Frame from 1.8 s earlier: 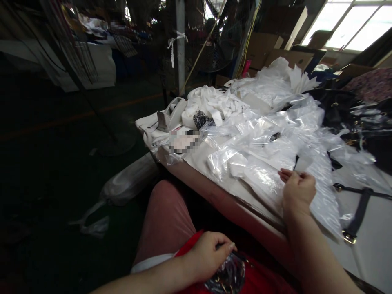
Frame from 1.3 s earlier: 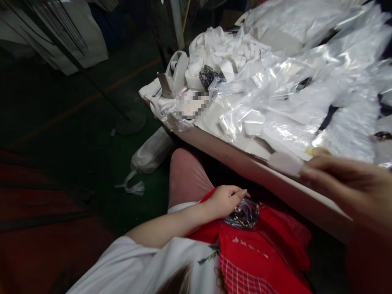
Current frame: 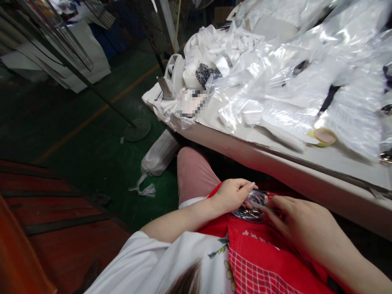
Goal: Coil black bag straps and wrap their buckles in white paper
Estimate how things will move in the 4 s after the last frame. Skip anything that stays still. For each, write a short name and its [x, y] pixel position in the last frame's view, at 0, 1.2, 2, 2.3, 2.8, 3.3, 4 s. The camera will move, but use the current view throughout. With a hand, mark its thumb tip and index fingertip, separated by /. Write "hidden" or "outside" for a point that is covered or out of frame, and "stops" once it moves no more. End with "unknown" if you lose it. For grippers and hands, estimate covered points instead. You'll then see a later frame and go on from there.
black strap in plastic sleeve: [251, 207] [252, 209] [252, 208] [250, 212] [255, 211] [243, 195] [246, 172]
white serrated tie strip: [255, 202] [258, 180] [255, 184] [253, 192] [258, 191] [248, 173] [236, 151]
left hand: [255, 185]/[259, 190] [258, 185]/[254, 193] [257, 178]/[254, 193] [256, 181]/[251, 198] [254, 180]/[255, 188] [240, 168]/[243, 175] [231, 150]/[239, 161]
right hand: [265, 207]/[270, 210] [257, 180]/[257, 186] [262, 183]/[256, 180] [261, 192]/[252, 182] [262, 178]/[261, 186] [285, 164]/[282, 156] [261, 172]/[264, 158]

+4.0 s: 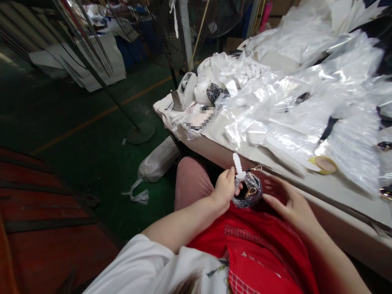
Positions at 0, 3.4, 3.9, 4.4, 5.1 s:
black strap in plastic sleeve: hidden outside [291, 250] [234, 213] [225, 191]
right hand: [262, 193]/[265, 178] outside [342, 272]/[329, 267] [322, 244]/[321, 246] [233, 160]/[228, 161]

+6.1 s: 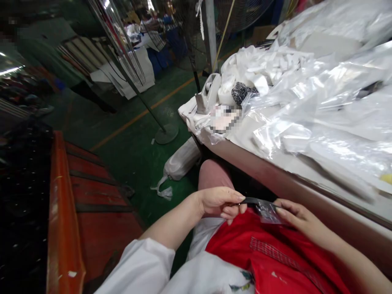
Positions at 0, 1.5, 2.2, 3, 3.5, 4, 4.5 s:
black strap in plastic sleeve: [262, 208] [288, 199] [290, 213] [296, 210] [255, 170] [281, 191] [270, 216]
left hand: [245, 199]/[243, 213] [278, 203]/[277, 220] [284, 200]/[276, 221] [290, 212]/[278, 222] [228, 144]/[259, 166] [287, 204]/[274, 191] [281, 202]/[277, 228]
right hand: [275, 214]/[274, 218] [298, 198]/[294, 180] [311, 211]/[300, 198] [310, 209]/[303, 211] [275, 204]/[269, 197] unknown

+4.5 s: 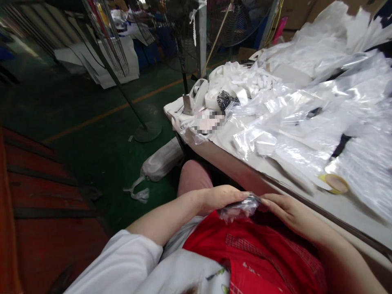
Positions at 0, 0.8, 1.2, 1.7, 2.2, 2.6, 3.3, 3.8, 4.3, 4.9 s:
black strap in plastic sleeve: [241, 207] [247, 204] [246, 209] [251, 214] [255, 216] [258, 230] [258, 232] [260, 228] stops
left hand: [250, 193]/[246, 217] [244, 182]/[253, 195] [248, 183]/[251, 188] [252, 190]/[257, 194] [262, 211]/[253, 195] [263, 216]/[267, 209] [261, 220]/[261, 228] [261, 217]/[264, 224] stops
right hand: [262, 203]/[261, 213] [251, 206]/[244, 206] [242, 213]/[239, 208] [255, 214]/[247, 215] [261, 212]/[251, 213] [261, 230]/[255, 229] [297, 186]/[289, 188] [295, 167]/[292, 168] stops

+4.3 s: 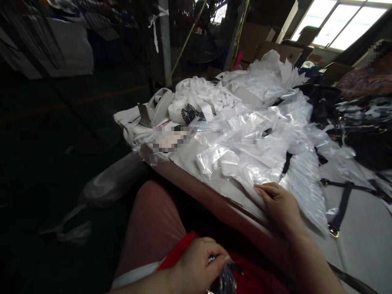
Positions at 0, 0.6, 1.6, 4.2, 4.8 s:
black strap in plastic sleeve: [225, 279] [225, 278] [224, 281] [223, 283] [212, 278]
left hand: [229, 258]/[232, 264] [229, 257]/[233, 265] [228, 262]/[232, 269] [229, 255]/[233, 259] [216, 244]/[219, 248]

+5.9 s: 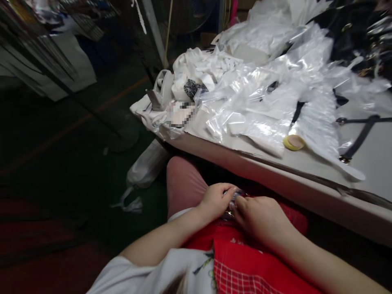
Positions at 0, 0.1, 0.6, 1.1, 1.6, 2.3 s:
black strap in plastic sleeve: [234, 207] [233, 207] [235, 207] [234, 208] [240, 212] [239, 212]
white serrated tie strip: [235, 204] [233, 202] [228, 189] [223, 178] [240, 187] [244, 191]
left hand: [235, 189]/[240, 190] [236, 189]/[241, 190] [236, 191]/[241, 193] [238, 192]/[242, 195] [246, 198]/[244, 201] [246, 189]/[244, 195]
right hand: [236, 206]/[240, 210] [237, 204]/[239, 207] [237, 203]/[246, 206] [239, 200]/[241, 203] [233, 180]/[234, 189] [250, 185]/[247, 186]

